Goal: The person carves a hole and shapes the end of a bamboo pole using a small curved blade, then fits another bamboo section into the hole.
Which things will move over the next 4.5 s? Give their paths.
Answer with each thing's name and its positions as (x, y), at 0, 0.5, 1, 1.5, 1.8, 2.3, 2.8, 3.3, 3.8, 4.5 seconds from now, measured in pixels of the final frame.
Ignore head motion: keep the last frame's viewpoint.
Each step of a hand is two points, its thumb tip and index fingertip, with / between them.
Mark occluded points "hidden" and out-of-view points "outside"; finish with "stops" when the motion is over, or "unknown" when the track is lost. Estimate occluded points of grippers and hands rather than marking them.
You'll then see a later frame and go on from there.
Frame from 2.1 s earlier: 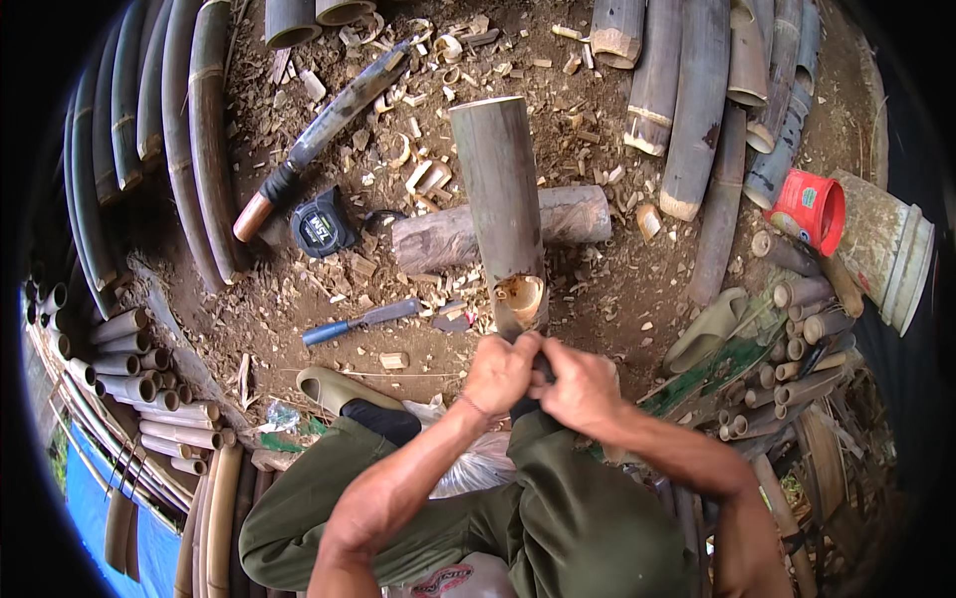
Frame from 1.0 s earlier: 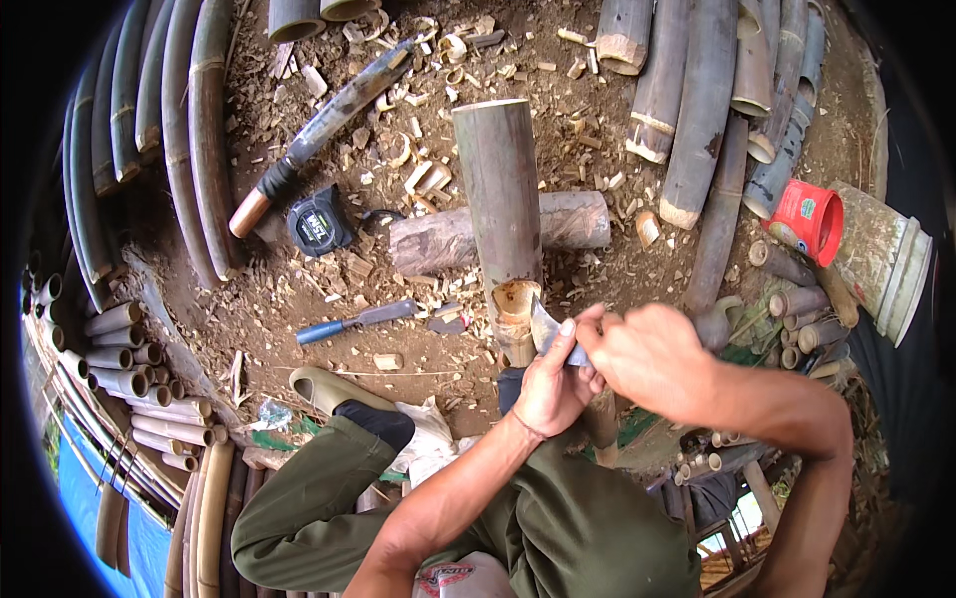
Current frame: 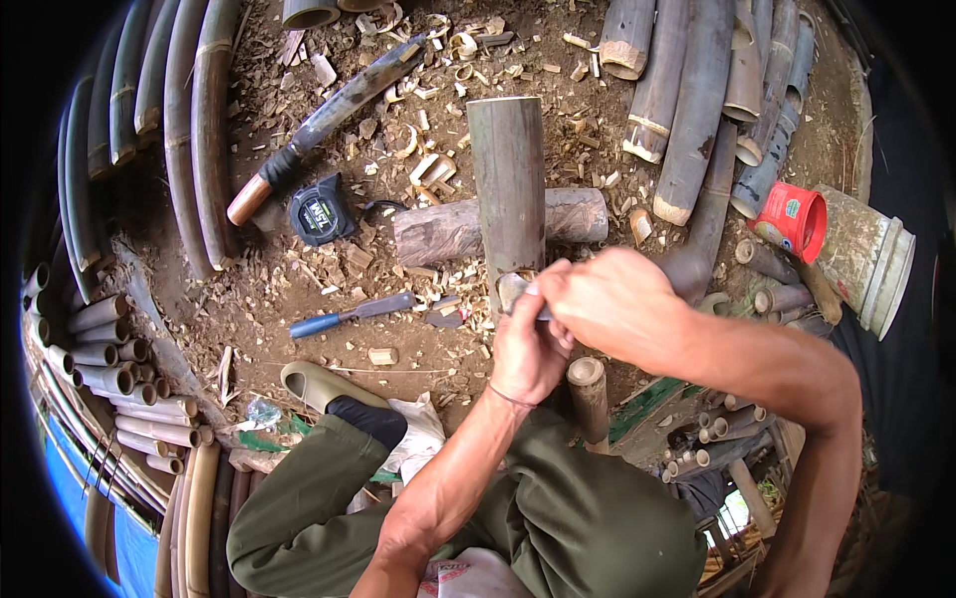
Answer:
small carving knife with dark wrapped handle: (565, 303) (565, 309) (582, 336) (453, 342) (488, 322) (501, 308) (471, 361) (460, 349) (485, 371) (530, 360)
left hand: (531, 283)/(563, 270) (552, 293)/(578, 305) (581, 396)/(563, 348) (429, 379)/(419, 353) (463, 328)/(449, 312) (483, 322)/(469, 327) (432, 394)/(433, 368) (399, 367)/(406, 347) (432, 384)/(437, 375) (539, 403)/(516, 352)
right hand: (579, 315)/(570, 293) (587, 329)/(578, 300) (565, 334)/(578, 323) (455, 314)/(440, 329) (523, 293)/(504, 292) (532, 289)/(516, 282) (484, 349)/(470, 350) (474, 344)/(448, 336) (509, 362)/(486, 358) (527, 336)/(525, 345)

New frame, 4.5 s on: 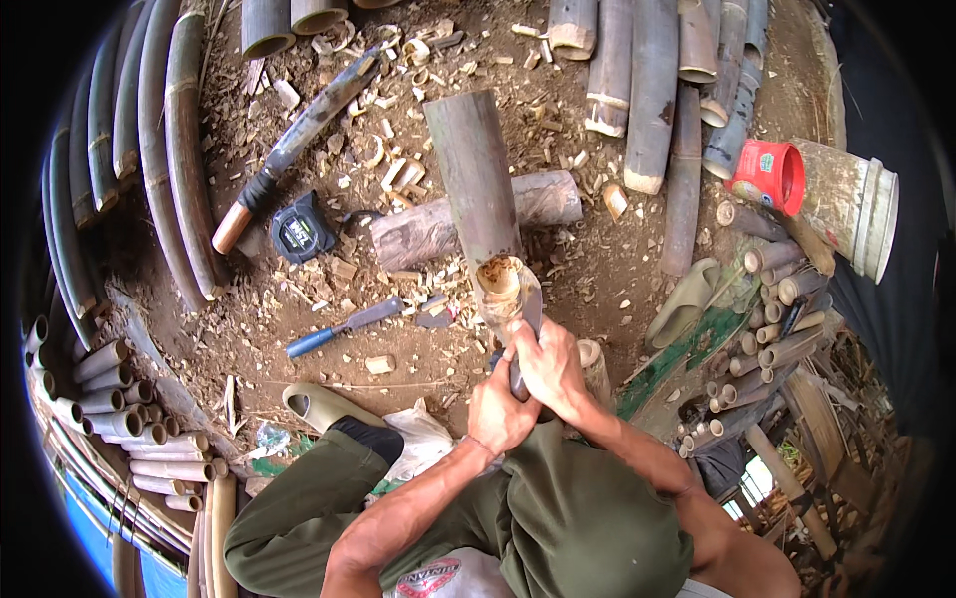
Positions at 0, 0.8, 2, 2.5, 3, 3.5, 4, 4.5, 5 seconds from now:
small carving knife with dark wrapped handle: (524, 356) (497, 276) (573, 307) (511, 355) (566, 337) (569, 314) (542, 348) (539, 352) (563, 324)
left hand: (539, 397)/(510, 350) (461, 280)/(442, 281) (548, 298)/(582, 285) (503, 327)/(494, 365) (544, 311)/(569, 301) (546, 299)/(579, 296) (539, 315)/(557, 314) (532, 324)/(552, 324) (538, 302)/(567, 307)
right hand: (518, 331)/(518, 341) (527, 269)/(498, 267) (593, 310)/(589, 299) (506, 379)/(504, 330) (594, 346)/(580, 322) (597, 319)/(607, 321) (570, 369)/(553, 329) (572, 370)/(560, 341) (590, 333)/(584, 324)

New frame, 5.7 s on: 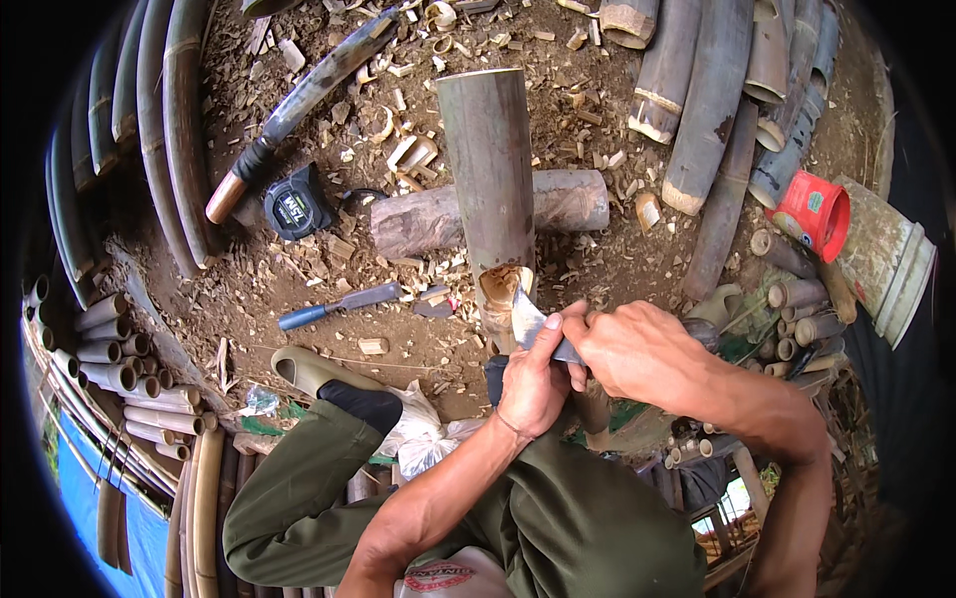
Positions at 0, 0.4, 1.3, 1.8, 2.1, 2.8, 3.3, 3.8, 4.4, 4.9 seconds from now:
small carving knife with dark wrapped handle: (568, 345) (567, 343) (508, 353) (551, 301) (542, 252) (442, 346) (509, 369) (454, 353) (456, 348) (529, 358)
left hand: (549, 315)/(578, 306) (552, 310)/(584, 300) (503, 335)/(498, 340) (528, 279)/(564, 294) (464, 277)/(512, 277) (371, 371)/(374, 341) (511, 412)/(503, 383) (381, 386)/(393, 355) (389, 363)/(392, 342) (533, 405)/(520, 376)
right hand: (592, 363)/(584, 338) (590, 360)/(592, 330) (494, 375)/(501, 339) (573, 328)/(572, 307) (526, 289)/(535, 272) (477, 342)/(441, 334) (506, 339)/(503, 342) (472, 341)/(448, 337) (477, 340)/(450, 334) (522, 326)/(516, 332)

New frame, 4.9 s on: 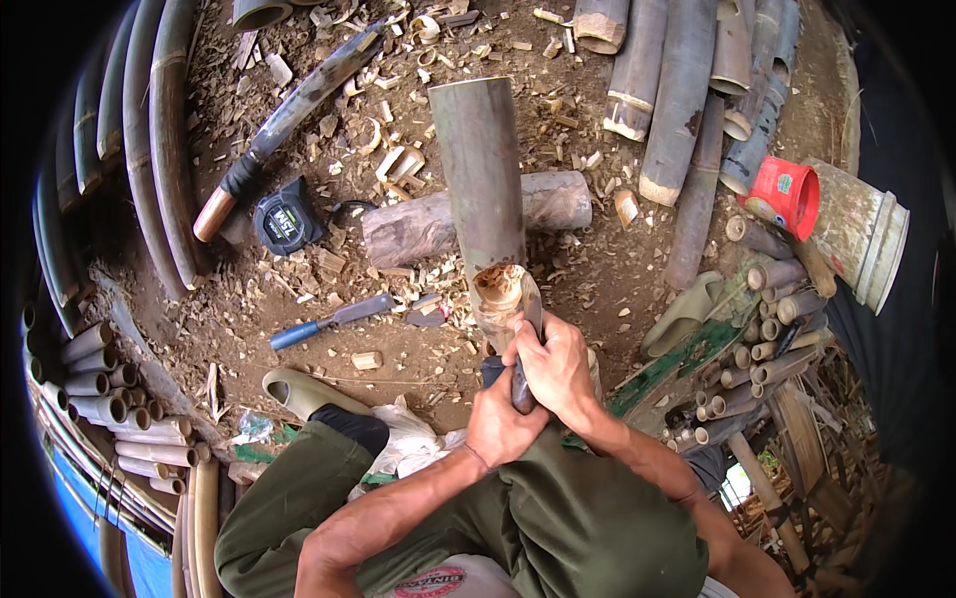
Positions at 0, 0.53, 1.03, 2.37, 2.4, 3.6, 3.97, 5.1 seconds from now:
small carving knife with dark wrapped handle: (526, 357) (459, 359) (462, 359) (467, 337) (477, 345) (517, 355) (542, 336) (563, 274)
left hand: (534, 404)/(517, 377) (404, 398)/(406, 365) (409, 400)/(414, 366) (450, 369)/(416, 358) (456, 394)/(417, 377) (510, 336)/(501, 357) (541, 314)/(534, 343) (499, 289)/(538, 261)
right hand: (516, 326)/(511, 333) (477, 345)/(455, 343) (481, 346)/(461, 345) (497, 332)/(469, 321) (489, 354)/(466, 337) (509, 369)/(510, 347) (540, 357)/(542, 327) (553, 305)/(556, 291)

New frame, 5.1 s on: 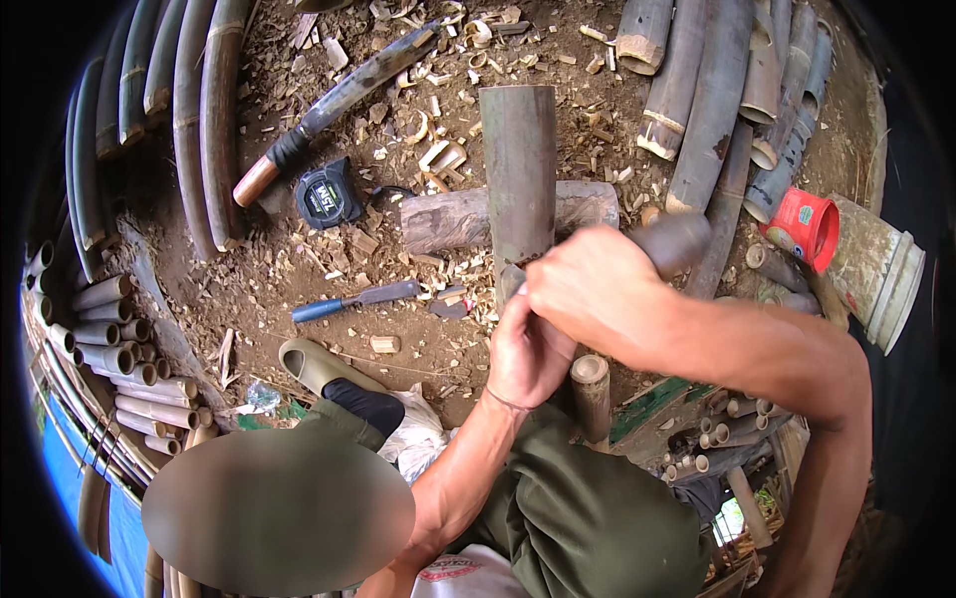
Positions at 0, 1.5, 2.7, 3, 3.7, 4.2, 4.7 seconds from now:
small carving knife with dark wrapped handle: (583, 274) (528, 366) (475, 351) (527, 365) (486, 359) (477, 347) (586, 365)
left hand: (521, 281)/(560, 260) (534, 411)/(516, 382) (426, 386)/(427, 355) (528, 411)/(515, 368) (429, 390)/(440, 362) (426, 381)/(432, 352) (582, 416)/(566, 361)
right hand: (571, 302)/(575, 290) (527, 333)/(523, 338) (496, 333)/(479, 336) (524, 331)/(523, 337) (500, 348)/(483, 341) (496, 334)/(479, 333) (558, 377)/(566, 355)

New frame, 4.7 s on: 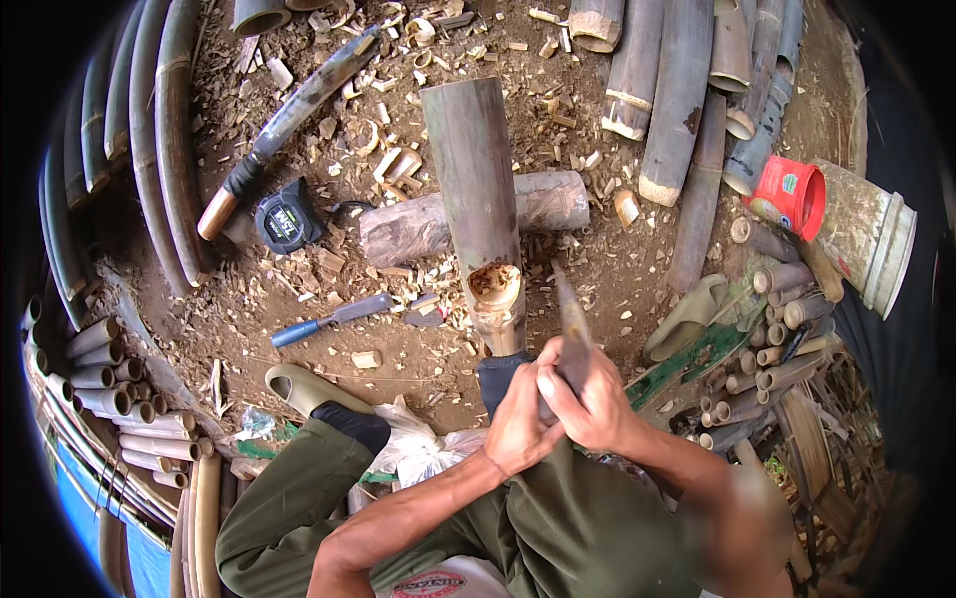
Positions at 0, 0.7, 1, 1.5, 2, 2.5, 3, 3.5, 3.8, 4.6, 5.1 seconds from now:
small carving knife with dark wrapped handle: (569, 366) (563, 328) (511, 356) (565, 335) (565, 333) (535, 356) (542, 357) (566, 334) (529, 370) (521, 354) (523, 354)
left hand: (571, 416)/(551, 362) (542, 311)/(571, 329) (508, 339)/(497, 368) (547, 309)/(575, 296) (549, 302)/(579, 293) (536, 321)/(555, 317) (529, 331)/(544, 337) (549, 308)/(577, 293) (526, 334)/(545, 333) (515, 326)/(517, 368) (522, 331)/(515, 351)
right hand: (539, 383)/(547, 359) (585, 338)/(576, 322) (502, 380)/(503, 347) (595, 344)/(588, 319) (594, 345)/(588, 317) (569, 381)/(555, 336) (554, 383)/(538, 355) (596, 345)/(591, 321) (564, 396)/(548, 353) (518, 376)/(511, 336) (520, 374)/(523, 341)

